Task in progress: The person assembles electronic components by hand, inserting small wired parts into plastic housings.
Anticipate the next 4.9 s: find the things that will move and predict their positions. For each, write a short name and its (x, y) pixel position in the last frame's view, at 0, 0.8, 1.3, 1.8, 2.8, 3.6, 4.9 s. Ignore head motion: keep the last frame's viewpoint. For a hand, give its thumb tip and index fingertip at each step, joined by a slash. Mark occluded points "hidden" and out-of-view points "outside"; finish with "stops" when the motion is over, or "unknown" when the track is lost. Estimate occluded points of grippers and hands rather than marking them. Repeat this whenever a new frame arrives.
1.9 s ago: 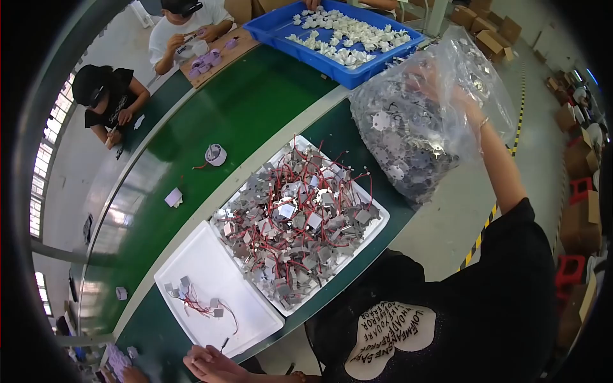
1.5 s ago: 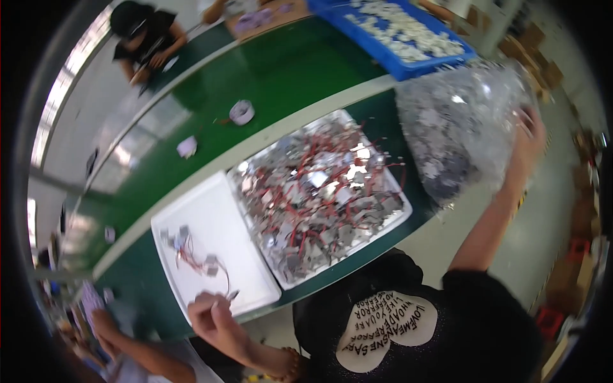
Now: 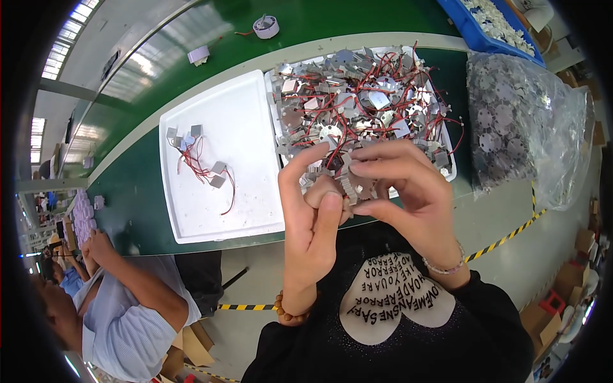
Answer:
purple plastic housing: (198, 56) (198, 56) (198, 56) (166, 59) (330, 181) (306, 201) (296, 225)
round finned metal plate: (352, 182) (346, 195) (400, 127) hidden hidden (345, 203) (307, 220)
left hand: (334, 191)/(317, 148) (351, 210)/(344, 198) (198, 75)/(176, 62) (160, 54)/(166, 48) (301, 197)/(310, 146) (273, 194)/(277, 196) (197, 259)/(202, 228)
right hand: (362, 210)/(358, 173) (376, 177)/(372, 167) (443, 167)/(441, 156) (397, 151)/(394, 113) (342, 195)/(338, 185) (330, 218)/(331, 195) (310, 263)/(299, 202)

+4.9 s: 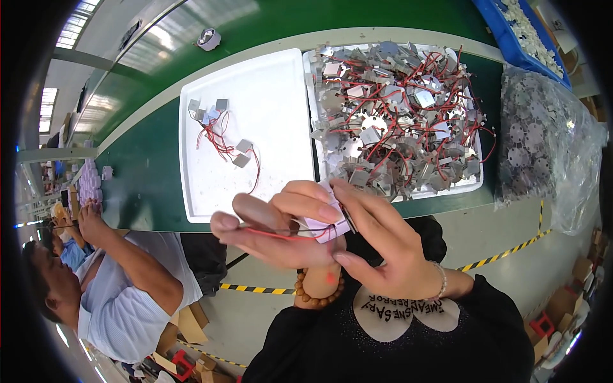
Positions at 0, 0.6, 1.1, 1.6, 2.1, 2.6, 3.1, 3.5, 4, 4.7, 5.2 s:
purple plastic housing: (326, 216) (342, 160) (362, 12) (322, 15) stops
round finned metal plate: (347, 214) (348, 163) hidden hidden hidden hidden hidden hidden hidden hidden hidden
round finned metal plate: hidden hidden hidden hidden hidden (575, 185) (410, 156) (385, 180) (376, 226) (417, 221) (454, 221)
square chip with red wires: (241, 160) (241, 160) (241, 160) (221, 210) (239, 212) (333, 196) (392, 175) hidden hidden hidden hidden
left hand: (218, 246)/(228, 213) (227, 185)/(228, 180) (254, 198)/(246, 192) (140, 218)/(148, 201) (178, 209)/(187, 196) (325, 189)/(321, 189) (391, 185)/(382, 180) (380, 184)/(356, 147) (366, 229)/(349, 177) (416, 255)/(416, 203) (413, 246)/(421, 217)
right hand: (340, 258)/(340, 194) (348, 178)/(333, 127) (368, 24)/outside (597, 170)/(595, 165) (551, 114)/(555, 100) (578, 210)/(581, 186) (422, 181)/(433, 155) (398, 205)/(412, 187) (399, 236)/(400, 213) (437, 242)/(443, 230) (529, 177)/(529, 174)

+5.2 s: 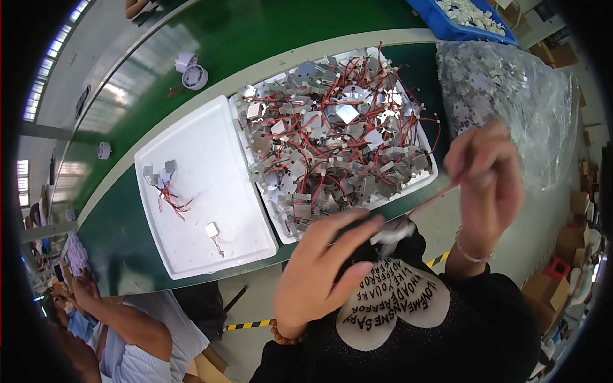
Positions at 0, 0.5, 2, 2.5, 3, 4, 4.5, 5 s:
round finned metal plate: (393, 236) (385, 93) hidden hidden hidden hidden hidden hidden
round finned metal plate: hidden hidden hidden hidden (348, 222) (358, 335) (337, 344) hidden
square chip with red wires: (212, 230) (212, 230) (189, 229) (221, 250) (322, 273) (348, 341) hidden hidden
left hand: (366, 263)/(368, 234) (215, 263)/(190, 248) (172, 258)/(173, 235) (232, 280)/(237, 260) (325, 279)/(330, 261) (347, 338)/(328, 333) (361, 333)/(348, 332) (105, 142)/(100, 142)
right hand: (472, 165)/(470, 162) (407, 92)/(403, 84) (520, 97)/(514, 85) (559, 123)/(560, 117) (376, 226)/(353, 207) (374, 340)/(374, 339) (401, 331)/(405, 338) (525, 175)/(518, 167)

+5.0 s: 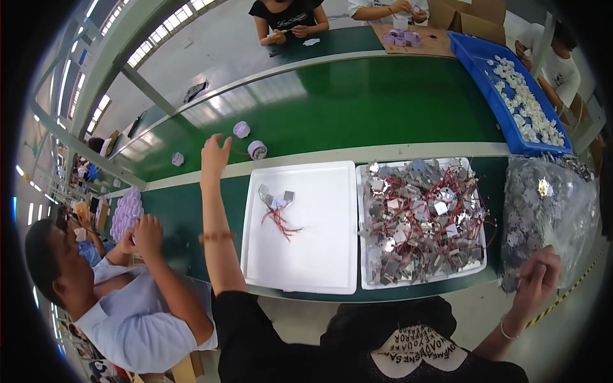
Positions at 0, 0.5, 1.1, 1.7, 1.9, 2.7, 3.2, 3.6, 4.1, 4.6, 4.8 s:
purple plastic housing: (241, 129) (223, 120) (380, 240) (387, 251) (394, 255) (409, 267) (409, 270) (412, 272) (407, 266) (379, 281) (374, 282)
round finned metal plate: hidden hidden hidden hidden hidden hidden hidden hidden hidden (408, 290) (389, 289)
left hand: (230, 139)/(223, 135) (212, 115)/(213, 116) (371, 251)/(357, 231) (367, 248)/(372, 224) (382, 256)/(383, 231) (404, 283)/(403, 256) (403, 291)/(402, 264) (406, 294)/(406, 267) (405, 293)/(402, 269) (361, 255)/(370, 253) (332, 240)/(349, 236)
right hand: (542, 262)/(539, 257) (557, 249)/(559, 229) (397, 266)/(382, 267) (411, 262)/(411, 254) (409, 265)/(412, 257) (410, 279)/(415, 270) (414, 283)/(416, 272) (418, 285)/(420, 276) (418, 278)/(419, 268) (402, 292)/(405, 269) (395, 295)/(400, 262)

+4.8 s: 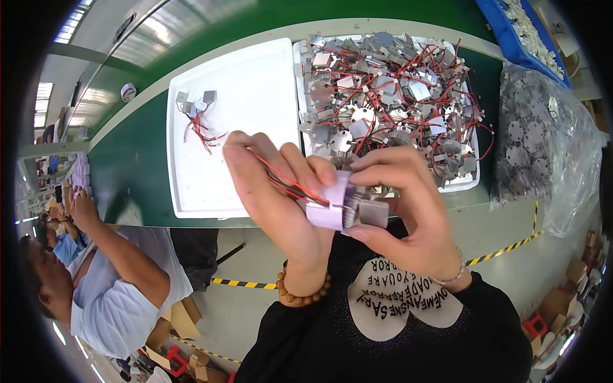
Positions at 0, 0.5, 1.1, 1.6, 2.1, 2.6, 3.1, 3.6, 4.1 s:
purple plastic housing: (329, 202) (321, 199) (322, 200) (345, 140) (386, 15) (348, 11) stops
round finned metal plate: (354, 206) (342, 200) (337, 200) (362, 144) (356, 55) (350, 7) stops
round finned metal plate: hidden hidden hidden hidden hidden hidden hidden (535, 121) (387, 145)
square chip with red wires: (374, 213) (353, 202) (326, 207) hidden hidden hidden hidden hidden hidden
square chip with red wires: hidden hidden hidden hidden hidden hidden (152, 156) (282, 157) (369, 149)
left hand: (231, 152)/(262, 140) (201, 192)/(225, 168) (216, 176)/(235, 162) (186, 159)/(195, 152) (187, 139)/(183, 137) (185, 143)/(179, 143) (103, 171)/(107, 156) (281, 160)/(275, 154) (365, 162)/(349, 163)
right hand: (354, 232)/(358, 180) (346, 238)/(368, 162) (327, 245)/(343, 174) (337, 162)/(315, 121) (390, 17)/outside unknown

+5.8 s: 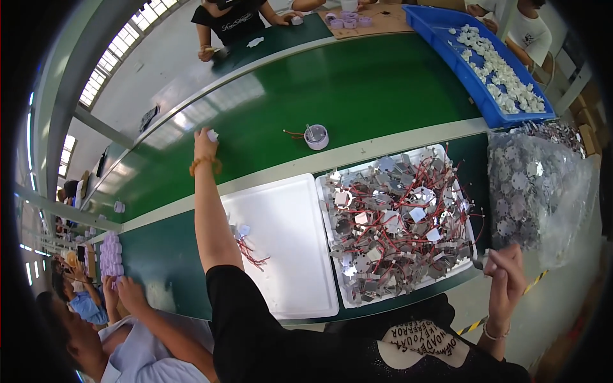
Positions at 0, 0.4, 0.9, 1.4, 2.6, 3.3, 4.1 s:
purple plastic housing: (211, 137) (242, 147) (373, 284) (368, 289) (386, 293) (359, 297) (353, 295)
round finned metal plate: (485, 261) hidden hidden hidden hidden (374, 296) (367, 299)
left hand: (217, 139)/(207, 124) (241, 150)/(241, 137) (382, 314)/(359, 251) (360, 302)/(353, 286) (380, 306)/(376, 299) (306, 279)/(323, 268) (295, 274)/(311, 263)
right hand: (485, 302)/(492, 287) (472, 296)/(478, 279) (410, 292)/(412, 273) (405, 294)/(408, 277) unknown

